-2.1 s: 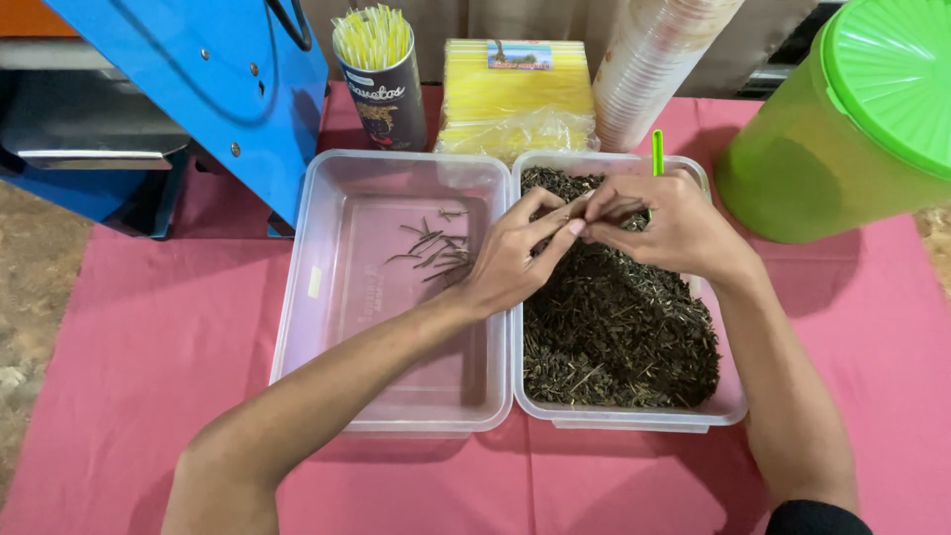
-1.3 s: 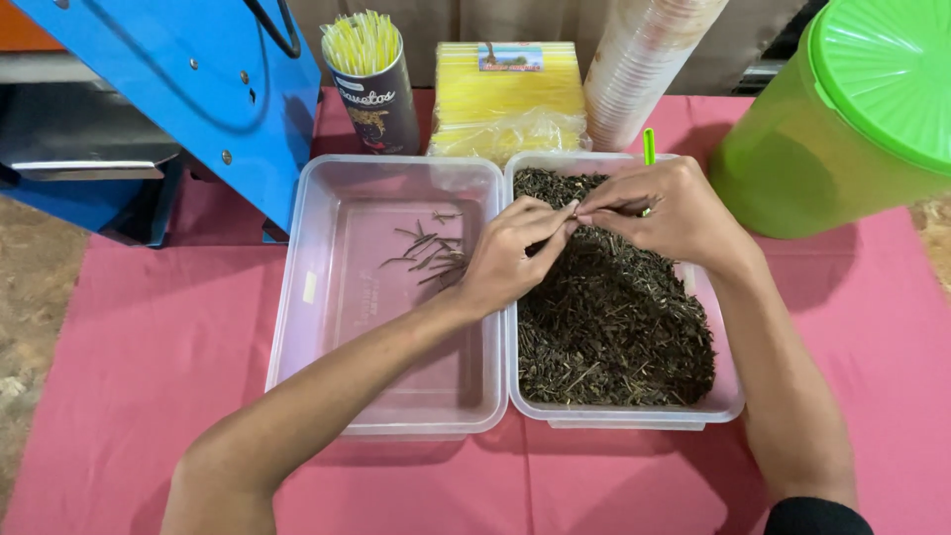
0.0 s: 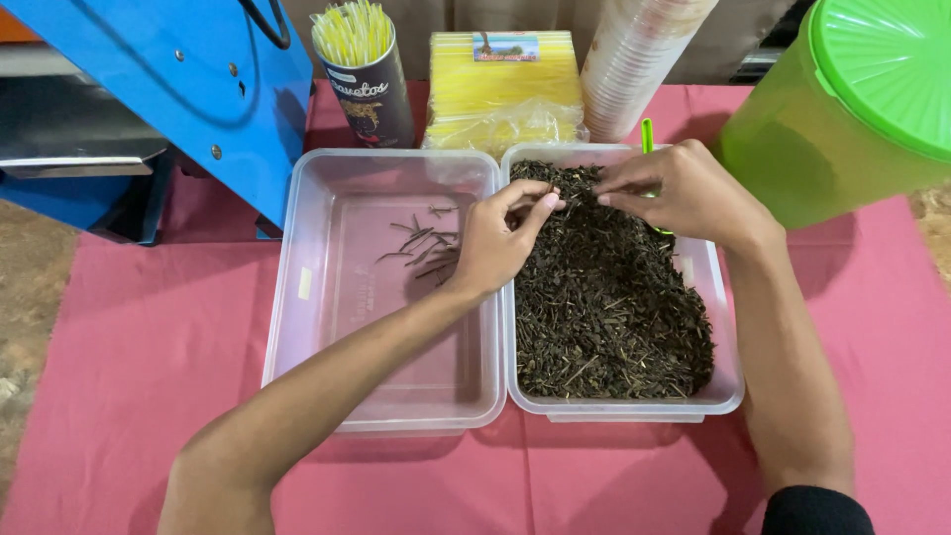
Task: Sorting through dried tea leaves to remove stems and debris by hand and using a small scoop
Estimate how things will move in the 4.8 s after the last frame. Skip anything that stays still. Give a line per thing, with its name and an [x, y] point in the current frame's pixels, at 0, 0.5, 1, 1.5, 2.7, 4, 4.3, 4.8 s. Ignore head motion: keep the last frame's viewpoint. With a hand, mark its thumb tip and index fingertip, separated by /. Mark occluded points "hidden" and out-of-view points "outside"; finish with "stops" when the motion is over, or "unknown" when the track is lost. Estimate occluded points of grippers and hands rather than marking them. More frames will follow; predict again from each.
small green plastic scoop: [651, 190] [651, 190] [651, 190] [649, 186] [669, 170] [663, 158] [655, 179] [638, 198]
left hand: [557, 196]/[562, 192] [551, 188]/[557, 183] [552, 190]/[557, 187] [553, 211]/[557, 205] [495, 131]/[499, 128] [549, 174]/[552, 177] [549, 177]/[552, 178] [564, 190]/[569, 187]
right hand: [602, 201]/[593, 192] [614, 192]/[607, 185] [633, 183]/[628, 173] [637, 178]/[649, 134] [672, 159]/[693, 170] [667, 152]/[664, 140] [649, 170]/[670, 179] [630, 205]/[656, 202]

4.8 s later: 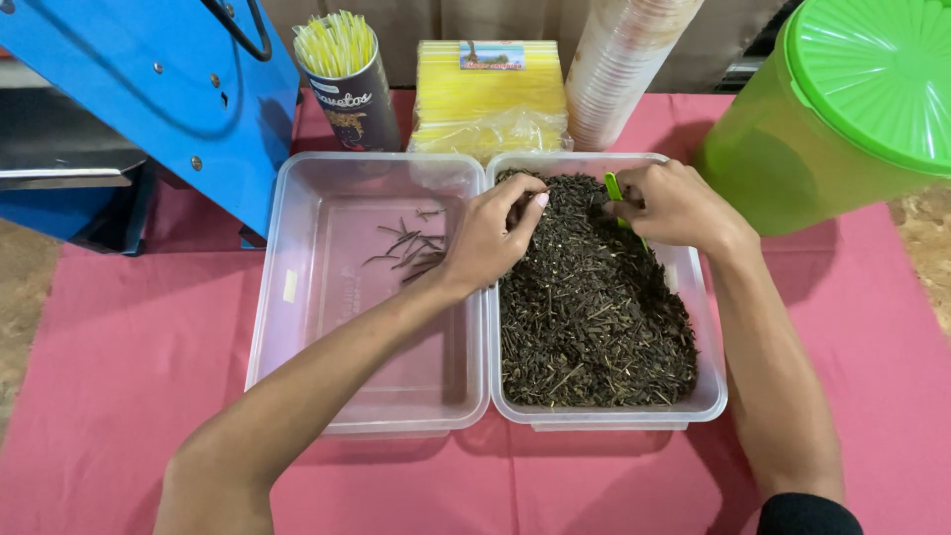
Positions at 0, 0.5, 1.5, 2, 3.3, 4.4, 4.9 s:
small green plastic scoop: [620, 205] [620, 188] [597, 192] [611, 185] [585, 223] [602, 213] [596, 192]
right hand: [614, 212]/[639, 209] [613, 183]/[619, 175] [613, 168]/[630, 171] [622, 161]/[636, 161] [589, 198]/[604, 198] [606, 198]/[622, 190] [609, 167]/[616, 163]

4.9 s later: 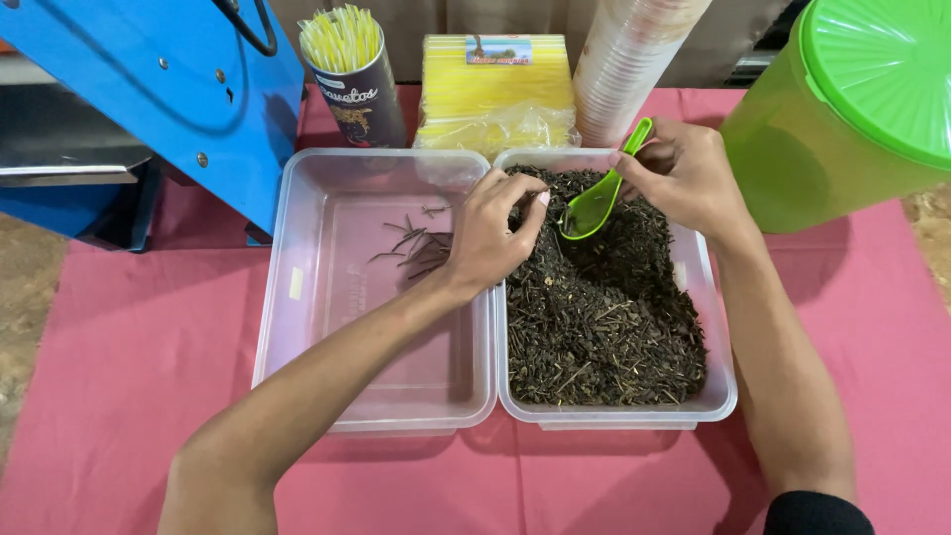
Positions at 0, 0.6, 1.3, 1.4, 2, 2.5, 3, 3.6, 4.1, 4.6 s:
small green plastic scoop: [603, 189] [618, 143] [583, 237] [571, 223] [587, 274] [586, 260] [559, 266] [562, 262] [629, 207] [637, 151]
left hand: [543, 196]/[550, 194] [540, 193]/[542, 182] [528, 183]/[535, 184] [529, 185]/[536, 185] [534, 190]/[538, 190] stops
right hand: [617, 163]/[624, 159] [631, 125]/[640, 120] [604, 215]/[603, 208] [608, 215]/[602, 205] [584, 257]/[577, 233] [599, 258]/[595, 245] [565, 255]/[569, 248] [569, 262]/[561, 260] [629, 217]/[621, 208] [629, 163]/[635, 144]

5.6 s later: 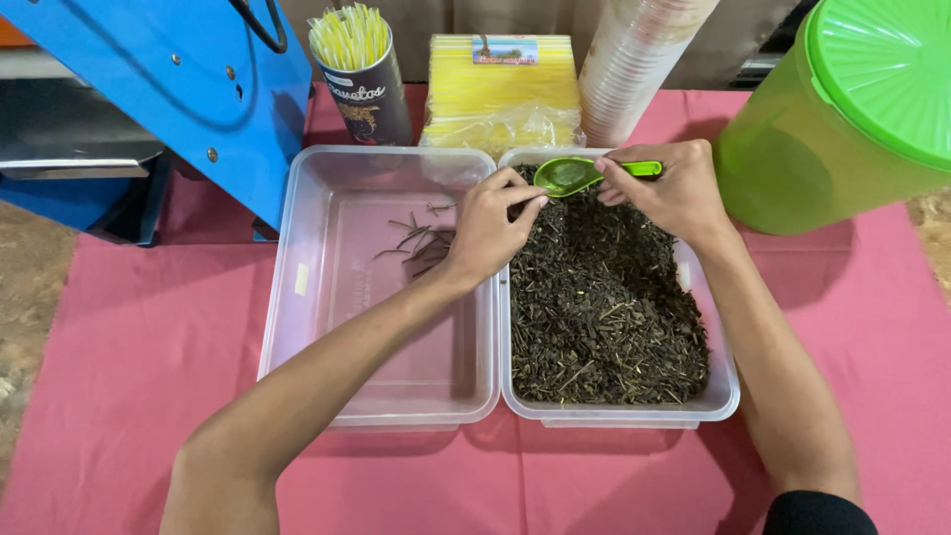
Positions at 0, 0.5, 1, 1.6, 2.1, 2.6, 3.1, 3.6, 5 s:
small green plastic scoop: [590, 174] [593, 182] [593, 177] [592, 178] [591, 176] [591, 182] [595, 180] [595, 181] [637, 167]
right hand: [596, 174]/[594, 164] [610, 174]/[603, 168] [597, 179]/[595, 171] [608, 170]/[605, 169] [598, 175]/[598, 166] [598, 181]/[591, 173] [597, 179]/[595, 170] [597, 180]/[596, 169] [566, 218]/[563, 186]

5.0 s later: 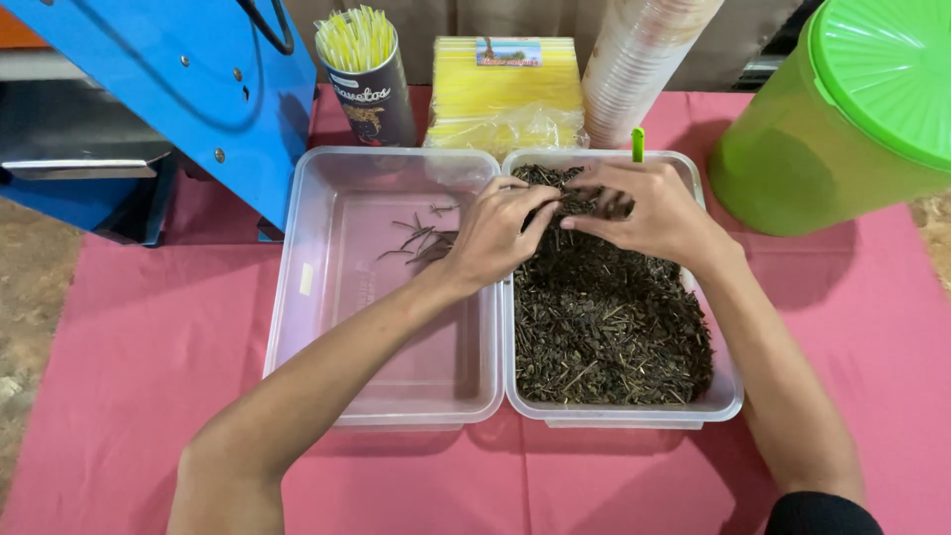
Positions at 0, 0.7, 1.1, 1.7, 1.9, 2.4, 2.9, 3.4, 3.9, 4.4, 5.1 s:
thin dried tea stem: hidden [574, 190] [576, 184] [569, 195] [568, 198] [570, 202] [570, 212] [572, 209] [568, 213] [573, 216] [567, 204]
left hand: [553, 209]/[561, 201] [556, 206]/[564, 192] [552, 211]/[564, 183] [565, 206]/[567, 195] [561, 206]/[560, 195] [557, 208]/[564, 198] [568, 215]/[575, 204] [566, 218]/[575, 205] [570, 224]/[575, 213] [572, 226]/[577, 203] [567, 214]/[574, 200]
right hand: [568, 220]/[566, 188] [590, 191]/[583, 183] [595, 187]/[591, 177] [585, 190]/[580, 179] [580, 201]/[574, 192] [583, 202]/[579, 191] [581, 214]/[575, 203] [585, 211]/[581, 202] [588, 213]/[574, 211] [588, 213]/[582, 212] [582, 194]/[576, 149]

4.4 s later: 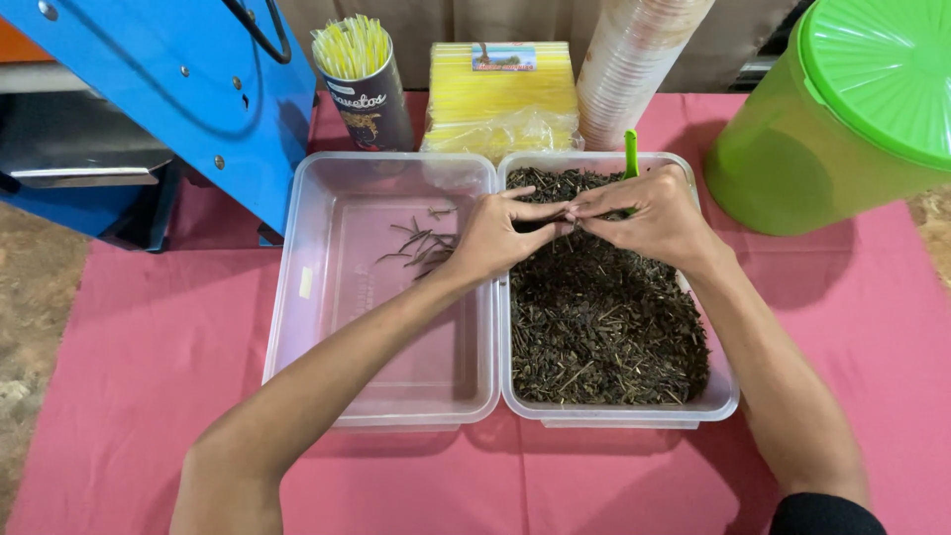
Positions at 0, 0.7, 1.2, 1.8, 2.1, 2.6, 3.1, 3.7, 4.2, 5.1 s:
thin dried tea stem: [566, 217] [561, 205] [558, 191] [569, 200] [568, 198] [566, 213] [569, 203] [475, 225] [436, 234] hidden
left hand: [566, 227]/[571, 204] [561, 215]/[567, 202] [554, 195]/[554, 182] [566, 208]/[562, 191] [561, 206]/[558, 190] [568, 214]/[568, 195] [563, 210]/[579, 203] [481, 235]/[489, 227] [430, 246]/[440, 227] [574, 251]/[580, 240]
right hand: [580, 214]/[574, 213] [575, 196]/[568, 151] [579, 181]/[576, 162] [580, 207]/[580, 194] [583, 205]/[580, 194] [575, 227]/[566, 220] [577, 206]/[573, 186] [479, 233]/[475, 221] [453, 239]/[437, 227] [623, 137]/[680, 115]

